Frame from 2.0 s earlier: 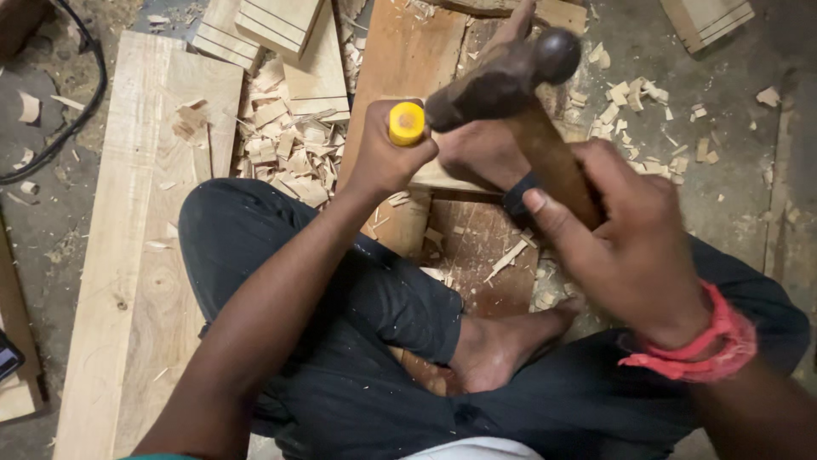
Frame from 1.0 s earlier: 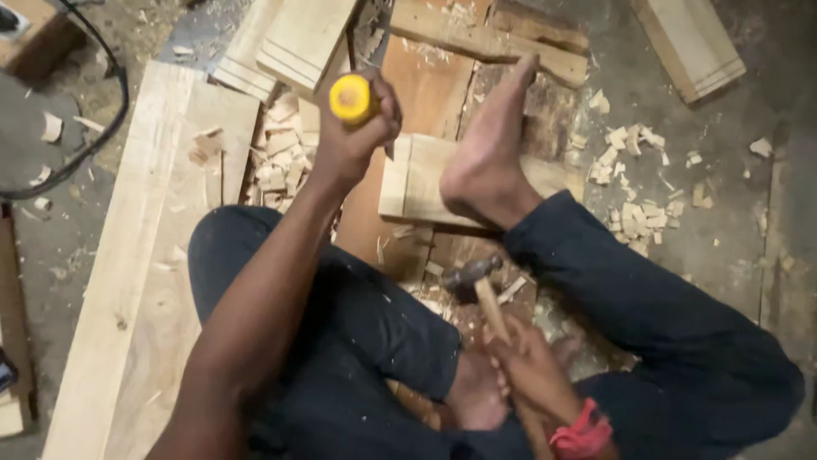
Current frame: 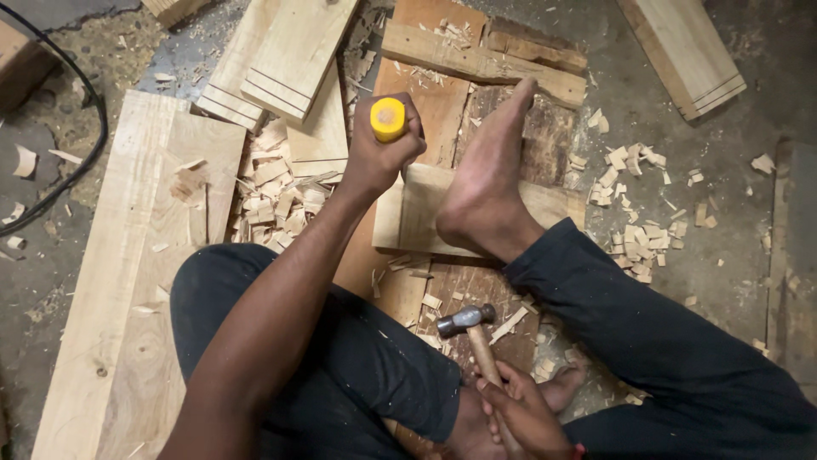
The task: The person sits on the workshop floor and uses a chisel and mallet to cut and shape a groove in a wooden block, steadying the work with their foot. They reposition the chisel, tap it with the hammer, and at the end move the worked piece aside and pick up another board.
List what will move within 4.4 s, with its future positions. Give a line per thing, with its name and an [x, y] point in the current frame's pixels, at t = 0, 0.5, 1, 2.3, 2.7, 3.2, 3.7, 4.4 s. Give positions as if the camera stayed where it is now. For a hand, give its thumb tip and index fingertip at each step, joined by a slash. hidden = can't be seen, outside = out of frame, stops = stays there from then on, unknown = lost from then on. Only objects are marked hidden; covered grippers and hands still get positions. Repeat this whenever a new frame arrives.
yellow-handled chisel: [389, 123] [408, 123] [414, 125] [420, 126] [421, 129] [411, 111] [412, 141] [417, 141]
ball-peen hammer with wooden handle: [485, 362] [488, 362] [477, 138] [634, 7] [517, 154] [562, 260] [790, 118] [734, 177]
left hand: [420, 140]/[410, 139] [438, 140]/[427, 139] [443, 138]/[434, 135] [448, 146]/[436, 143] [447, 146]/[438, 139] [441, 129]/[429, 136] [439, 160]/[428, 159] [440, 163]/[431, 158]
right hand: [438, 200]/[527, 99] [418, 193]/[518, 93] [510, 189]/[532, 154] [575, 136]/[575, 109] [531, 223]/[538, 219] [564, 335]/[553, 326] [647, 212]/[637, 201] [479, 201]/[522, 146]

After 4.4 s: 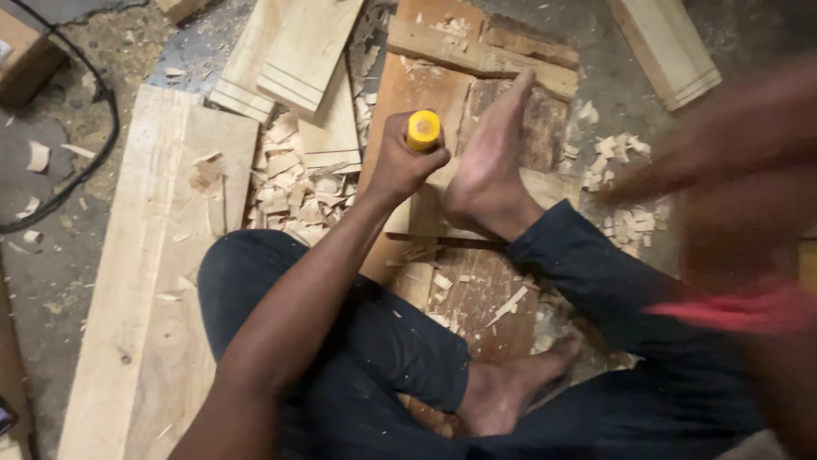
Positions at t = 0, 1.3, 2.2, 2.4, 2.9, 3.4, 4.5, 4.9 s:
yellow-handled chisel: [423, 133] [416, 143] [417, 143] [417, 151] [425, 161] [428, 159] [428, 175] [424, 179]
ball-peen hammer with wooden handle: [715, 160] [485, 154] [600, 234] [704, 167] [505, 165] [522, 182] [704, 214] [807, 243]
left hand: [445, 153]/[437, 148] [442, 163]/[433, 153] [443, 160]/[433, 159] [443, 170]/[433, 169] [448, 175]/[437, 170] [451, 181]/[444, 176] [449, 193]/[438, 190] [447, 196]/[436, 193]
right hand: [484, 188]/[524, 135] [539, 228]/[577, 181] [579, 297]/[587, 312] [576, 265]/[636, 220] [546, 220]/[573, 189] [541, 233]/[555, 215] [454, 181]/[457, 167] [451, 167]/[448, 150]

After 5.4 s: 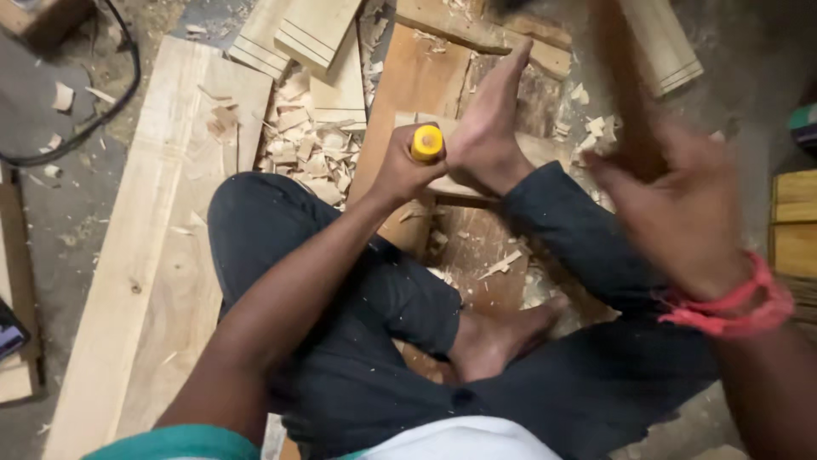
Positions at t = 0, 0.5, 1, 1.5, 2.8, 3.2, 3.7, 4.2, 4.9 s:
yellow-handled chisel: [428, 144] [362, 151] [366, 111] [372, 108] [370, 116] [378, 121] [370, 133] [379, 136] [374, 156]
ball-peen hammer with wooden handle: [625, 89] [546, 217] [557, 166] [461, 26] [334, 35] outside [306, 23] outside [329, 61]
left hand: [451, 165]/[440, 156] [384, 140]/[371, 127] [356, 84]/[356, 87] [369, 83]/[364, 84] [364, 94]/[360, 97] [381, 100]/[375, 100] [364, 111]/[362, 117] [380, 116]/[373, 115] [370, 136]/[366, 138]
right hand: [585, 171]/[605, 164] [525, 258]/[533, 258] [537, 169]/[540, 137] [438, 33]/outside [350, 52]/[304, 6] [310, 24]/[282, 11] [332, 52]/outside [297, 19]/outside [343, 85]/[289, 28]

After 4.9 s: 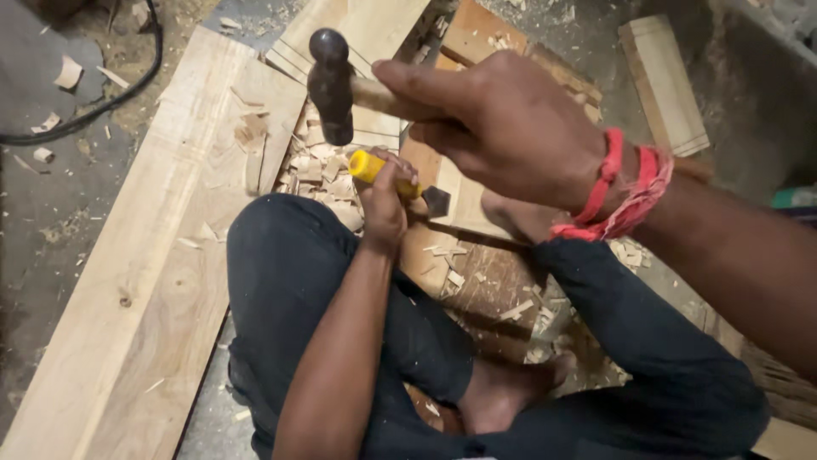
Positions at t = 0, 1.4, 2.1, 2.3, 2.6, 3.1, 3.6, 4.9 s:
yellow-handled chisel: [397, 183] [401, 201] [401, 184] [399, 163] [438, 159] [403, 161] [391, 145] [361, 142]
ball-peen hammer with wooden handle: [406, 102] [383, 155] [493, 174] [595, 237] [501, 366] [503, 374] [524, 393] [485, 386]
pale wooden block with notched ends: [500, 204] [500, 204] [500, 204] [500, 204] [500, 204] [500, 204] [513, 166] [570, 267]
left hand: [396, 162]/[392, 163] [412, 187]/[412, 181] [401, 167]/[397, 166] [425, 159]/[415, 149] [459, 171]/[442, 154] [434, 209]/[443, 132] [426, 166]/[441, 155] [394, 137]/[394, 112]
right hand: [413, 128]/[373, 64] [404, 172]/[360, 127] [497, 208]/[477, 159] [578, 264]/[571, 219] [490, 363]/[486, 346] [487, 243]/[517, 212] [594, 118]/[739, 29] [650, 382]/[621, 358]

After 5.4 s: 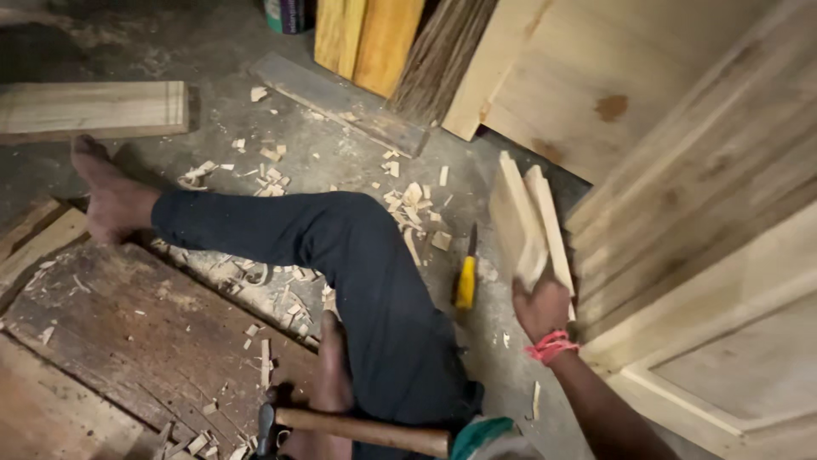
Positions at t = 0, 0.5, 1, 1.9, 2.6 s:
pale wooden board with scored ends: [89, 110] [89, 110] [89, 110] [113, 92] [20, 435]
right hand: [513, 279]/[532, 279] [496, 274]/[519, 273] [53, 114]/[45, 22] [127, 133]/[82, 73] [67, 388]/outside

